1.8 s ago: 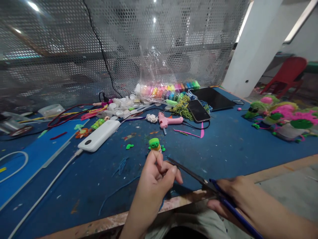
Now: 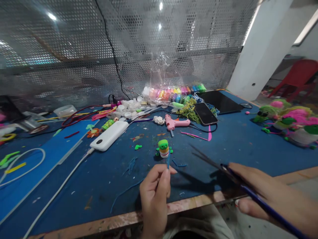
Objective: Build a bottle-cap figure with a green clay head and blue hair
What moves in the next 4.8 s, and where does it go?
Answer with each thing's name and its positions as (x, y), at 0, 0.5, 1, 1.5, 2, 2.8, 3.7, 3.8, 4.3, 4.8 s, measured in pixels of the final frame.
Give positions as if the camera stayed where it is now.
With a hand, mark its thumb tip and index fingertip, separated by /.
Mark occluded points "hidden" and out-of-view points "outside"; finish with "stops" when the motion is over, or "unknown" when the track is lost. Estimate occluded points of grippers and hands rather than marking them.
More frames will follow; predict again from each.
blue-handled scissors: (228, 172) (208, 189) (205, 182) (207, 182) (219, 161) (215, 152) (199, 184) (199, 182) (201, 183) (214, 166)
long blue yarn strand: (133, 187) (137, 185) (139, 183) (138, 184) (143, 182) (138, 184) stops
left hand: (167, 167)/(173, 176) (174, 170)/(176, 183) (181, 174)/(181, 183) (180, 168)/(181, 179) (184, 167)/(187, 182) (172, 165)/(177, 177) (179, 176)/(172, 187) (177, 175)/(173, 187) (175, 175)/(173, 191) (173, 163)/(178, 176)
right hand: (230, 203)/(225, 182) (216, 238)/(219, 201) (209, 233)/(215, 197) (206, 206)/(224, 204) (196, 174)/(205, 173) (204, 168)/(210, 160) (200, 221)/(214, 191) (201, 217)/(214, 189) (200, 213)/(216, 193) (201, 176)/(217, 182)

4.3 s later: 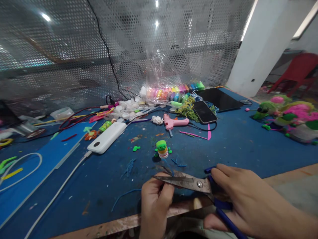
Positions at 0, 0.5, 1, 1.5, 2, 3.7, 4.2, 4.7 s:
blue-handled scissors: (201, 185) (213, 167) (205, 161) (210, 160) (218, 143) (207, 206) (201, 202) (217, 181)
long blue yarn strand: (133, 191) (134, 190) (136, 189) (143, 188) (137, 188) (150, 180) (166, 177) (175, 180)
left hand: (173, 178)/(172, 194) (171, 166)/(177, 178) (169, 168)/(176, 184) (192, 176)/(199, 205) (165, 170)/(173, 186) (163, 173)/(168, 179) (166, 184)/(171, 191) (170, 172)/(174, 187)
right hand: (199, 217)/(216, 195) (200, 178)/(217, 183) (203, 161)/(212, 185) (188, 184)/(200, 172) (224, 154)/(216, 161) (241, 204)/outside (242, 208)/outside (246, 191)/(228, 217)

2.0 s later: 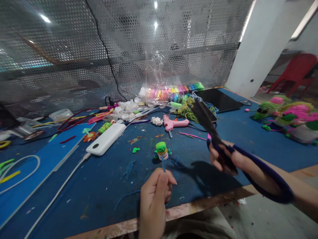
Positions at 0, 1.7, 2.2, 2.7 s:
blue-handled scissors: (219, 145) (208, 210) (202, 205) (218, 184)
long blue yarn strand: (136, 192) (149, 184) (166, 180) (175, 183)
left hand: (165, 172)/(173, 188) (163, 176)/(168, 182) (166, 187)/(171, 194) (170, 175)/(174, 190)
right hand: (225, 156)/(217, 163) (243, 208)/outside (244, 213)/outside (248, 195)/(229, 221)

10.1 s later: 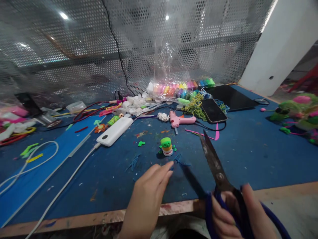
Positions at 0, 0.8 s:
blue-handled scissors: (223, 184) (212, 164)
long blue yarn strand: (153, 165) (168, 186)
left hand: (170, 173)/(178, 166) (168, 183)/(162, 184)
right hand: (236, 183)/(227, 225) (173, 180)/(191, 178)

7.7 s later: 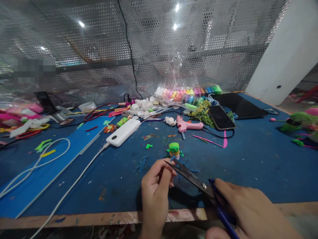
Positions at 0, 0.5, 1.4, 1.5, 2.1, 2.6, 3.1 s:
blue-handled scissors: (205, 188) (202, 180) (207, 146) (202, 149) (211, 137) (212, 166) (202, 172)
long blue yarn strand: (174, 174) (181, 178) (182, 163) (181, 165) (184, 160) (167, 159) (171, 162)
left hand: (170, 163)/(174, 167) (177, 168)/(178, 174) (182, 162)/(186, 175) (182, 162)/(185, 176) (182, 161)/(188, 170) (166, 161)/(170, 170) (173, 165)/(174, 173)
right hand: (205, 230)/(218, 208) (201, 217)/(217, 195) (187, 163)/(200, 157) (185, 163)/(197, 158) (190, 145)/(203, 147) (219, 198)/(220, 178) (202, 205)/(215, 184)

